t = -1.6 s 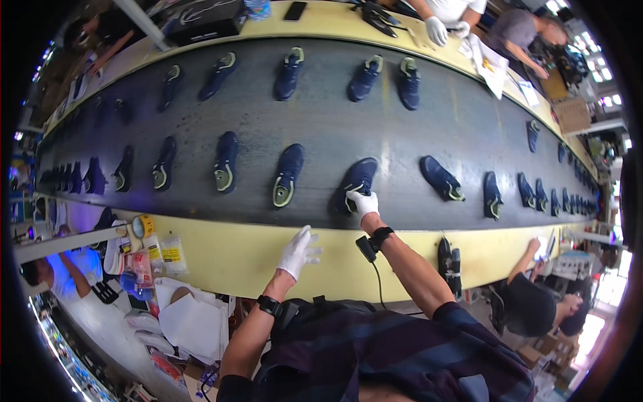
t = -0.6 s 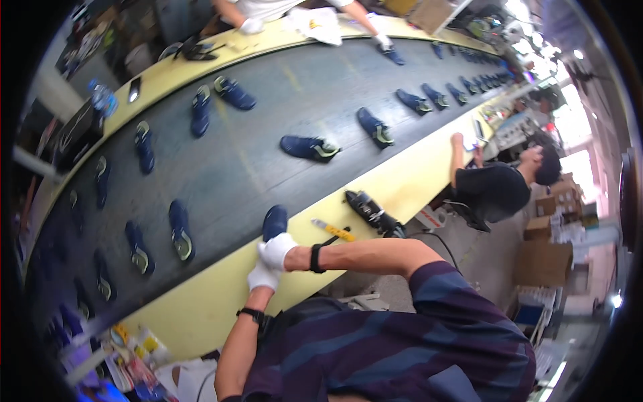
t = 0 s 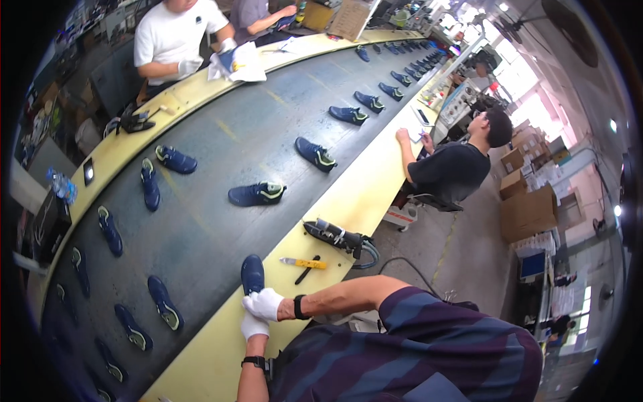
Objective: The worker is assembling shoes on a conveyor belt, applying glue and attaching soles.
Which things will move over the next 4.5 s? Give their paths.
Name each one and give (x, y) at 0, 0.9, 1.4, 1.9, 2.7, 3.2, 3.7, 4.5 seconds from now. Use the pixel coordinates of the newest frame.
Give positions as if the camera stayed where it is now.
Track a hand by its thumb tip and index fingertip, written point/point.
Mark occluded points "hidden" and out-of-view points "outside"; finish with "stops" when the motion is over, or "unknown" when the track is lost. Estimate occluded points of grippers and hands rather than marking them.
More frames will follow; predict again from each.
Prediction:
navy shoe with green lining: (253, 280) (256, 288) (254, 305) (251, 315) (263, 307) (279, 298) (280, 302) (234, 291)
black corded handheld heat tool: (335, 236) (335, 236) (335, 236) (335, 236) (340, 240) (316, 285) (314, 282) (343, 219)
left hand: (262, 310)/(254, 304) (243, 293)/(241, 294) (239, 302)/(255, 300) (224, 315)/(261, 318) (247, 302)/(268, 302) (267, 287)/(283, 287) (264, 289)/(283, 288) (227, 298)/(256, 278)
right hand: (252, 306)/(253, 303) (273, 300)/(266, 295) (268, 321)/(271, 319) (281, 334)/(280, 328) (320, 243)/(326, 235) (296, 306)/(301, 291) (299, 300)/(302, 284) (327, 210)/(334, 206)

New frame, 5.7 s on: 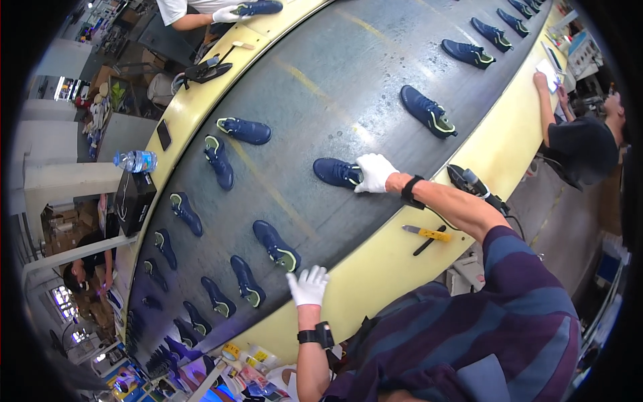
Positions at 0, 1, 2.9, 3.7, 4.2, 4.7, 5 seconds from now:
navy shoe with green lining: (344, 174) (354, 266) (335, 351) (339, 340) (329, 341) (329, 348) (326, 347)
left hand: (285, 273)/(307, 267) (337, 269)/(336, 244) (311, 327)/(325, 288) (317, 316)/(321, 287) (316, 312)/(312, 285) (315, 319)/(313, 290) (311, 318)/(313, 290)
right hand: (358, 191)/(362, 171) (378, 262)/(376, 254) (368, 308)/(347, 297) (351, 302)/(332, 289) (344, 290)/(331, 283) (343, 295)/(333, 292) (343, 299)/(334, 294)

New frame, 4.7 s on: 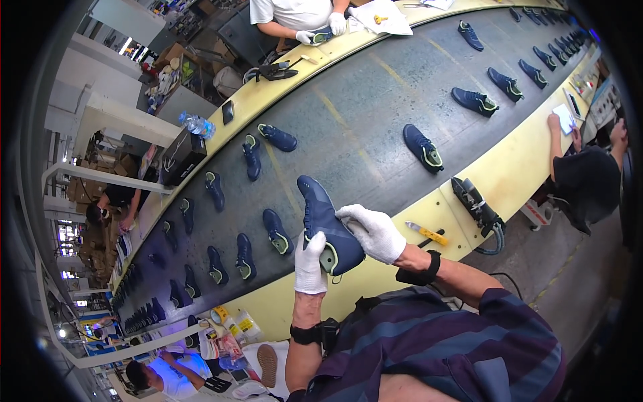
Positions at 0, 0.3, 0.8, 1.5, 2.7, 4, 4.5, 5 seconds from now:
navy shoe with green lining: (328, 227) (327, 228) (321, 239) (319, 247) (324, 259) (366, 255) (363, 252) (371, 251)
black corded handheld heat tool: (475, 206) (475, 206) (475, 206) (475, 206) (475, 206) (463, 205) (456, 211) (396, 265)
left hand: (321, 234)/(325, 220) (317, 236)/(325, 222) (294, 254)/(314, 233) (289, 268)/(321, 244) (314, 287)/(325, 247) (369, 272)/(351, 264) (369, 278)/(342, 258) (371, 281)/(356, 273)
right hand: (348, 223)/(341, 214) (347, 225)/(341, 216) (347, 249)/(341, 239) (345, 264)/(338, 257) (349, 268)/(349, 259) (459, 196)/(463, 186) (437, 210)/(444, 205) (360, 273)/(373, 267)

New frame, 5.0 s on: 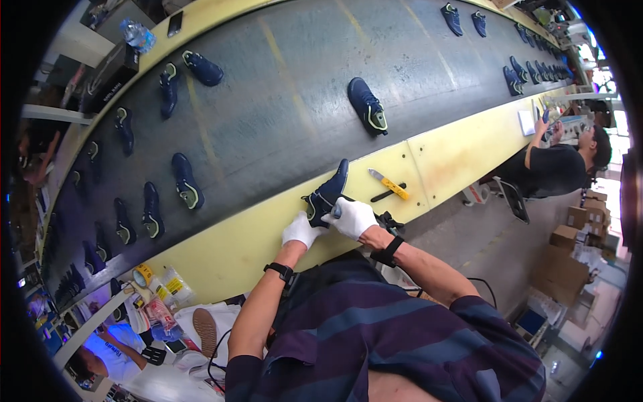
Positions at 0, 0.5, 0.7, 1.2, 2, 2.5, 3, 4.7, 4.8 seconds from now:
black corded handheld heat tool: (360, 213) (353, 213) (351, 211) (334, 203) (363, 211) (363, 212) (372, 185) (377, 175) (377, 176)
left hand: (326, 229)/(306, 219) (329, 226)/(309, 221) (332, 225)/(313, 221) (332, 222)/(312, 217) (330, 220)/(312, 221) (329, 223)/(312, 219) (343, 224)/(313, 210) stops
right hand: (324, 220)/(338, 213) (319, 214)/(335, 211) (316, 206)/(333, 205) (301, 189)/(312, 187) (323, 211)/(337, 204) (329, 207)/(344, 203) (349, 169)/(360, 172) (352, 154)/(364, 158) (353, 154)/(363, 158)

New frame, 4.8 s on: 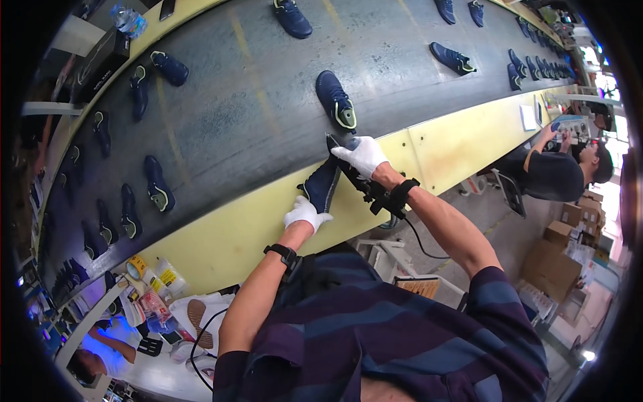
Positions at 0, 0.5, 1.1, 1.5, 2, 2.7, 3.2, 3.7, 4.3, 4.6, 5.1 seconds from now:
navy shoe with green lining: (321, 184) (319, 185) (326, 177) (327, 180) (319, 176) (326, 174) (327, 179) (331, 175) (337, 178) (339, 179) (339, 183)
black corded handheld heat tool: (359, 174) (364, 183) (361, 197) (361, 198) (366, 198) (368, 199) (362, 200) (363, 201) (357, 202) (350, 197) (340, 187)
left hand: (331, 216)/(297, 200) (330, 216)/(294, 197) (318, 212)/(309, 217) (322, 213)/(307, 218) (314, 210)/(300, 218) (321, 209)/(310, 216) (322, 210)/(310, 217) (325, 211)/(312, 213) (328, 212)/(318, 215) (333, 215)/(322, 216) (333, 213)/(323, 212)
right hand: (335, 151)/(347, 154) (334, 178)/(346, 175) (320, 204)/(332, 199) (328, 207)/(342, 202) (327, 206)/(339, 201) (322, 203)/(333, 198) (327, 203)/(341, 200) (318, 201)/(329, 199) (318, 197)/(332, 196) (311, 190)/(327, 191) (306, 174)/(321, 171)

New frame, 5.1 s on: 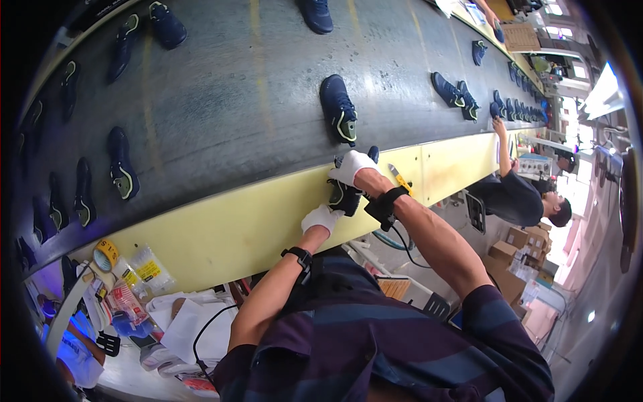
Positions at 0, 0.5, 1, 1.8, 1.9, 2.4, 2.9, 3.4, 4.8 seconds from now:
navy shoe with green lining: (351, 185) (359, 180) (356, 176) (352, 180) (352, 179) (356, 174) (360, 180) stops
black corded handheld heat tool: (364, 190) (383, 201) (383, 198) (390, 199) (391, 199) (387, 201) (374, 188) (395, 197) (398, 208)
left hand: (343, 212)/(328, 210) (343, 211)/(329, 208) (335, 203)/(329, 214) (334, 201)/(329, 214) (334, 201)/(328, 214) (336, 200)/(331, 213) (340, 199)/(334, 212) (342, 197)/(334, 211) (347, 200)/(337, 215)
right hand: (333, 172)/(344, 172) (348, 193)/(360, 193) (347, 195)/(361, 193) (366, 204)/(376, 201) (366, 204)/(376, 200) (353, 192)/(362, 193) (344, 174)/(348, 170) (363, 201)/(372, 197) (368, 201)/(377, 201)

